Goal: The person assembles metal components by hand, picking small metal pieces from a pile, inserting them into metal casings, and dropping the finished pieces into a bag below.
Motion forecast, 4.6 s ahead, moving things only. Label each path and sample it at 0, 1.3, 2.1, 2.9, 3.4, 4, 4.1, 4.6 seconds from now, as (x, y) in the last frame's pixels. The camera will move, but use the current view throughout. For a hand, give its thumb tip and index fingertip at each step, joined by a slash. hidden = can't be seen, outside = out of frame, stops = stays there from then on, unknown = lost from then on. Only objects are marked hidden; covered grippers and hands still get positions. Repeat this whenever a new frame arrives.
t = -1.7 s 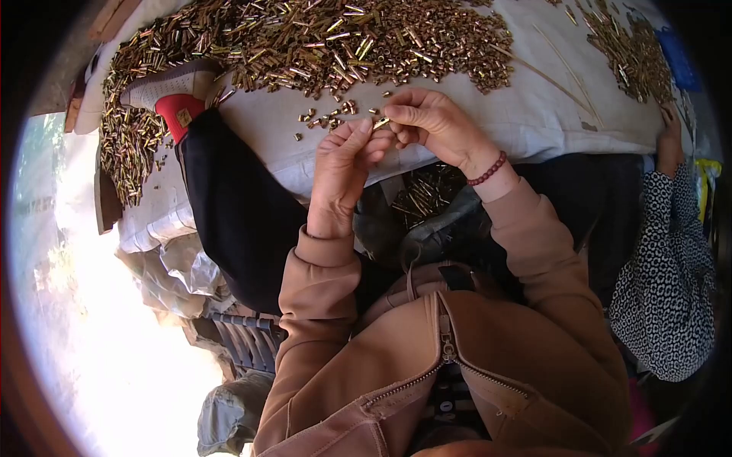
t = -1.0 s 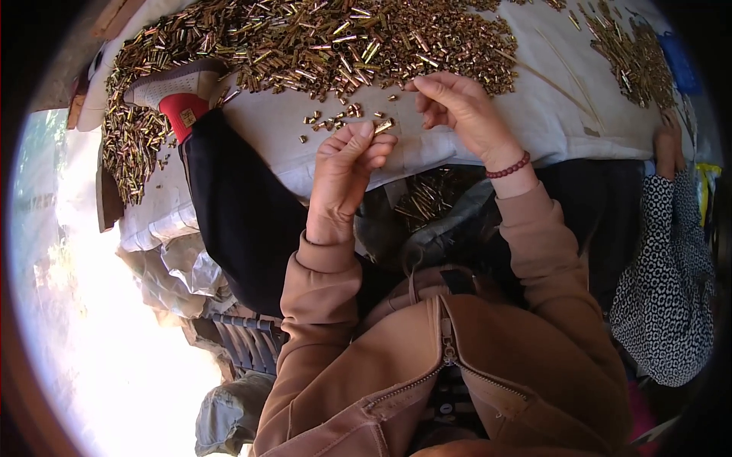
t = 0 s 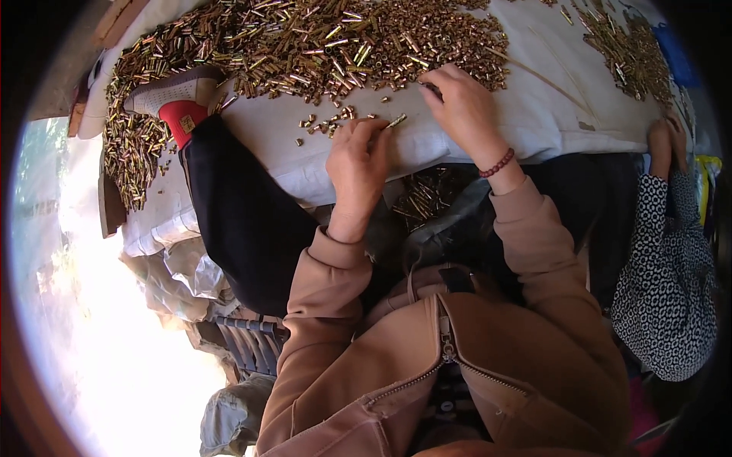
brass-coloured metal casing: hidden hidden (366, 113) (380, 124) (384, 126) hidden hidden hidden
left hand: (386, 133)/(384, 124) (349, 103)/(347, 97) (368, 122)/(364, 100) (365, 125)/(377, 121) (368, 126)/(380, 124) (385, 130)/(389, 127) (367, 107)/(368, 101) (362, 97)/(353, 88)
right hand: (427, 89)/(429, 82) (403, 113)/(397, 108) (398, 106)/(391, 106) (395, 111)/(390, 113) (400, 110)/(380, 116) (415, 91)/(412, 82) (412, 96)/(409, 83) (402, 100)/(400, 91)

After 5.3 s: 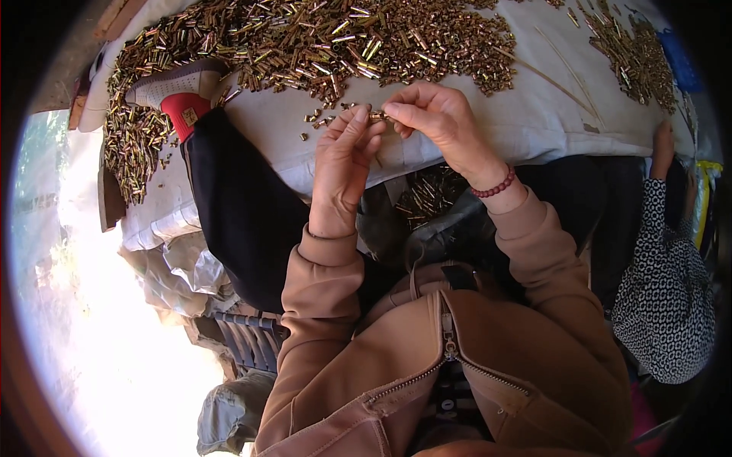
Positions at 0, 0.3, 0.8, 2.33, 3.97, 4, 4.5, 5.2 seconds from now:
brass-coloured metal casing: (375, 114) (387, 116) (389, 126) hidden hidden hidden hidden hidden
brass-coloured metal casing: hidden hidden hidden (336, 87) (380, 120) (379, 120) (379, 121) (387, 121)
left hand: (357, 113)/(364, 107) (373, 118)/(379, 112) (376, 130)/(386, 116) (333, 89)/(325, 86) (361, 121)/(368, 117) (361, 121)/(368, 118) (360, 120)/(373, 122) (366, 121)/(377, 127)

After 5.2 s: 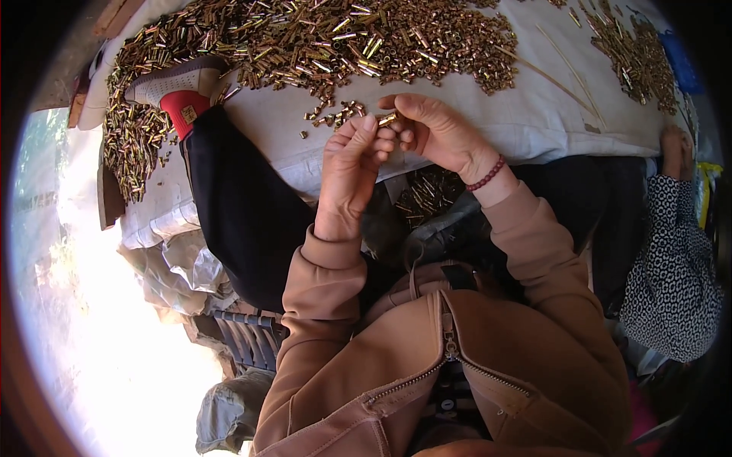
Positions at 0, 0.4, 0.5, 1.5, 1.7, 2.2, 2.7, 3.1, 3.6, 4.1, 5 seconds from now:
brass-coloured metal casing: hidden hidden hidden hidden (347, 103) (377, 116) (381, 119) (383, 120) (390, 120) (393, 135) hidden
left hand: (365, 119)/(376, 125) (389, 161)/(392, 146) (337, 114)/(339, 105) (322, 94)/(312, 84) (349, 112)/(349, 101) (369, 122)/(379, 110) (366, 122)/(378, 114) (368, 122)/(379, 114) (376, 125)/(385, 116) (376, 133)/(388, 126) (356, 95)/(352, 89)
right hand: (404, 99)/(381, 107) (389, 115)/(384, 108) (382, 132)/(370, 123) (381, 132)/(377, 126) (395, 105)/(389, 101) (396, 106)/(388, 108) (396, 106)/(391, 109) (397, 108)/(390, 110) (404, 109)/(397, 112) (399, 116)/(387, 118) (404, 101)/(404, 95)

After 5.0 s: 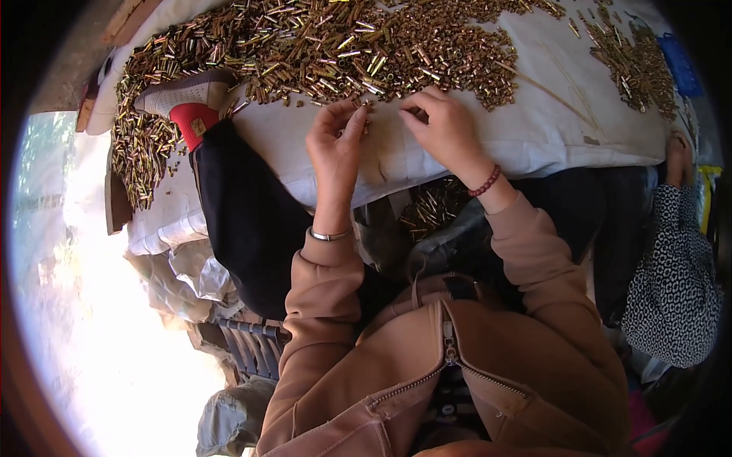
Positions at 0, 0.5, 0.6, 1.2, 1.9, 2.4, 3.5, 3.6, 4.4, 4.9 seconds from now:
brass-coloured metal casing: (358, 103) (349, 125) (359, 123) (385, 130) (387, 138) (390, 141) (386, 135) (388, 136) hidden hidden
small metal insert: hidden (403, 115) (390, 118) (391, 126) hidden hidden hidden hidden hidden hidden
left hand: (363, 111)/(359, 105) (354, 127)/(354, 114) (358, 127)/(360, 114) (370, 133)/(378, 127) (373, 141)/(385, 134) (375, 144)/(387, 137) (376, 139)/(384, 132) (377, 140)/(385, 134) (381, 153)/(389, 141) (333, 112)/(334, 96)
right hand: (408, 116)/(409, 111) (410, 121)/(408, 114) (398, 123)/(394, 117) (401, 118)/(396, 121) (400, 124)/(389, 126) (403, 125)/(393, 125) (395, 124)/(396, 125) (397, 123)/(395, 125) (430, 92)/(430, 90) (413, 111)/(392, 98)

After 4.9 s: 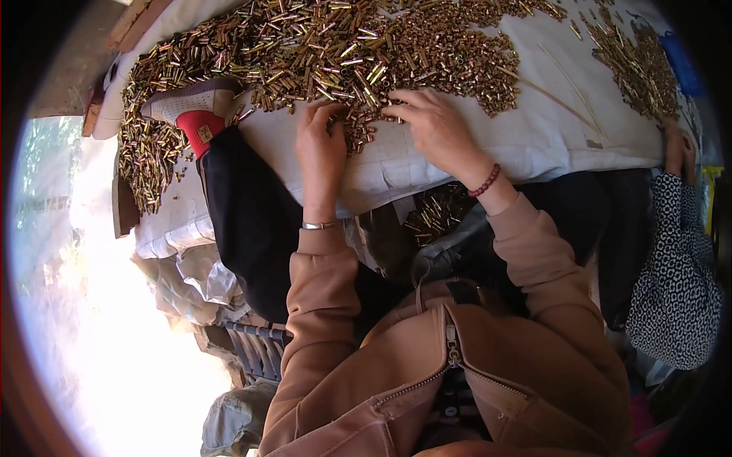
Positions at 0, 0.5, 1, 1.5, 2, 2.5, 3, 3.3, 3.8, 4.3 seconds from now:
brass-coloured metal casing: hidden hidden hidden (380, 134) (387, 141) (389, 147) (393, 150) hidden hidden hidden
brass-coloured metal casing: hidden hidden hidden (304, 132) (304, 132) (304, 132) (304, 132) (304, 132) (300, 132) (364, 131)
small metal insert: hidden hidden (429, 114) (397, 128) (393, 137) hidden hidden hidden hidden hidden
left hand: (336, 120)/(336, 104) (352, 126)/(351, 111) (335, 125)/(325, 107) (371, 136)/(379, 123) (371, 141)/(385, 135) (374, 142)/(389, 142) (374, 145)/(390, 148) (378, 153)/(390, 155) (310, 124)/(305, 123) (361, 134)/(368, 122)
right hand: (414, 118)/(393, 106) (435, 116)/(430, 104) (439, 118)/(437, 109) (409, 126)/(399, 123) (402, 133)/(397, 134) (402, 139)/(396, 137) (426, 113)/(408, 119) (431, 114)/(427, 111) (413, 127)/(418, 120) (410, 127)/(399, 119)

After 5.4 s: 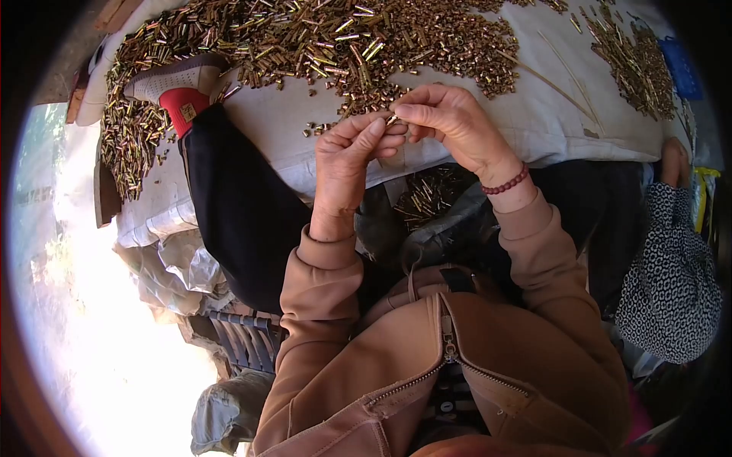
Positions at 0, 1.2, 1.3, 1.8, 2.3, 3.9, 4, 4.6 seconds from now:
brass-coloured metal casing: (390, 120) (395, 134) (398, 136) (397, 135) (395, 138) (391, 129) stops
left hand: (377, 122)/(388, 114) (378, 133)/(391, 129) (379, 134)/(392, 131) (378, 133)/(390, 131) (378, 136)/(390, 134) (373, 124)/(388, 132) (372, 124)/(387, 131) (370, 122)/(388, 124)

